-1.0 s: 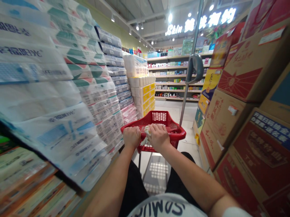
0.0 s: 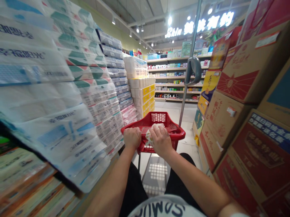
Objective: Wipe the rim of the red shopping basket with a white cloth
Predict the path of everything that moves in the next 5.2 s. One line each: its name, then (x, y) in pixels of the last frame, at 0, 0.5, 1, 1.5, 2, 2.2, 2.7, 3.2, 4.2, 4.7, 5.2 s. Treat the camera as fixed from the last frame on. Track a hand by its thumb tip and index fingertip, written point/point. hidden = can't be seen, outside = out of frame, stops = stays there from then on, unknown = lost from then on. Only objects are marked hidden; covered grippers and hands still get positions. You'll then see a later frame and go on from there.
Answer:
white cloth: (149, 134) (151, 130) (153, 131) (156, 135) (160, 134) (158, 131) (162, 130) (164, 129) hidden hidden (162, 125)
red shopping basket cart: (155, 131) (154, 132) (154, 132) (154, 132) (154, 131) (156, 132) (155, 133) (155, 131) (149, 127) (146, 125) (147, 126)
left hand: (139, 130)/(139, 133) (139, 130)/(139, 133) (139, 129)/(139, 133) (139, 129)/(139, 132) (140, 127)/(141, 128) (151, 122)/(152, 119) (153, 123)/(152, 127) (152, 122)/(151, 125) unknown
right hand: (151, 136)/(150, 129) (148, 140)/(145, 132) (151, 140)/(149, 132) (156, 134)/(158, 128) (162, 137)/(161, 130) (156, 131)/(159, 126) (163, 128)/(166, 128) (163, 127)/(166, 127) unknown

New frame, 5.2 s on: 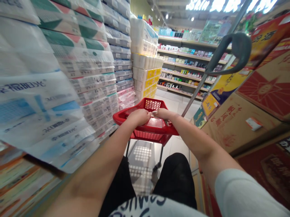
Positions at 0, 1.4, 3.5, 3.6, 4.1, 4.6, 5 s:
white cloth: (166, 122) (173, 125) (172, 133) (173, 134) (173, 131) (179, 129) (178, 129)
red shopping basket cart: (149, 122) (155, 127) (153, 125) (154, 125) (160, 128) stops
left hand: (152, 112)/(149, 117) (156, 111)/(152, 114) (150, 108)/(146, 114) (152, 109)/(148, 115) (170, 121)/(164, 123) (174, 122)/(168, 125) (173, 122)/(167, 124)
right hand: (154, 115)/(157, 117) (173, 118)/(173, 121) (174, 127)/(174, 127) (176, 126)/(175, 128) (176, 125)/(176, 130) (180, 127)/(179, 131) (180, 125)/(180, 130)

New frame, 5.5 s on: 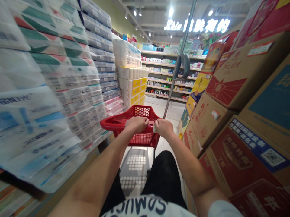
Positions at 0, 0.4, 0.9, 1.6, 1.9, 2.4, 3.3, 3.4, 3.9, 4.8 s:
white cloth: (155, 127) (155, 127) (156, 130) (157, 127) (158, 128) (158, 128) (158, 128) (159, 129) (160, 129) (161, 126)
right hand: (157, 122)/(158, 127) (156, 124)/(157, 128) (158, 125)/(157, 127) (158, 123)/(158, 128) (159, 124)/(158, 128) (159, 123)/(159, 127) (161, 124)/(158, 127) (162, 125)/(159, 126) (163, 123)/(159, 126) (162, 122)/(161, 127)

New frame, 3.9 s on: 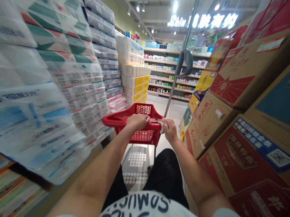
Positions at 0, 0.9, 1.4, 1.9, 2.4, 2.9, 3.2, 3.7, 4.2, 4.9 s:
white cloth: (162, 126) (163, 123) (157, 125) (155, 128) (154, 128) (152, 127) (152, 125) (150, 125) stops
right hand: (165, 121)/(162, 123) (165, 119)/(164, 125) (159, 121)/(159, 125) (157, 121)/(158, 125) (156, 123)/(156, 126) (154, 120)/(155, 124) (152, 120)/(154, 125) (151, 121)/(153, 125) stops

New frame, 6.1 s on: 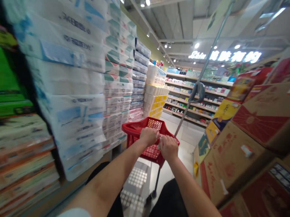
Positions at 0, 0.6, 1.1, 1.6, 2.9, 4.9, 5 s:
white cloth: (160, 143) (161, 141) (164, 140) (164, 143) (158, 137) (164, 137) (164, 138)
left hand: (159, 132)/(156, 135) (151, 131)/(149, 134) (156, 131)/(153, 134) (157, 130)/(153, 134) (157, 131)/(154, 134) (158, 140)/(160, 134) (158, 134)/(161, 130)
right hand: (162, 138)/(162, 138) (162, 138)/(163, 142) (166, 137)/(167, 140) (167, 137)/(167, 138) (160, 135)/(160, 132) (162, 138)/(166, 132) (163, 140)/(166, 135)

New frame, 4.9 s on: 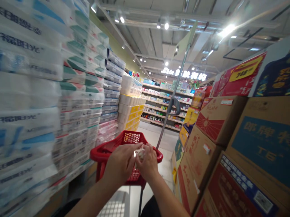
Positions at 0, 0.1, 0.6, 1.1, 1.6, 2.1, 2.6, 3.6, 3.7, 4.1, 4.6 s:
white cloth: (141, 153) (141, 155) (138, 155) (135, 154) (133, 152) (131, 150) (129, 148) (124, 159) (128, 160) (133, 163) (118, 159)
left hand: (133, 160)/(135, 151) (134, 152)/(136, 146) (139, 154)/(142, 144) (133, 153)/(135, 150) (140, 154)/(140, 147) (139, 154)/(141, 149) (142, 155)/(143, 153) (126, 146)/(128, 146) (129, 148)/(130, 148) (137, 151)/(137, 149) (119, 150)/(117, 153)
right hand: (138, 155)/(142, 147) (139, 157)/(142, 151) (142, 152)/(139, 145) (148, 153)/(146, 157) stops

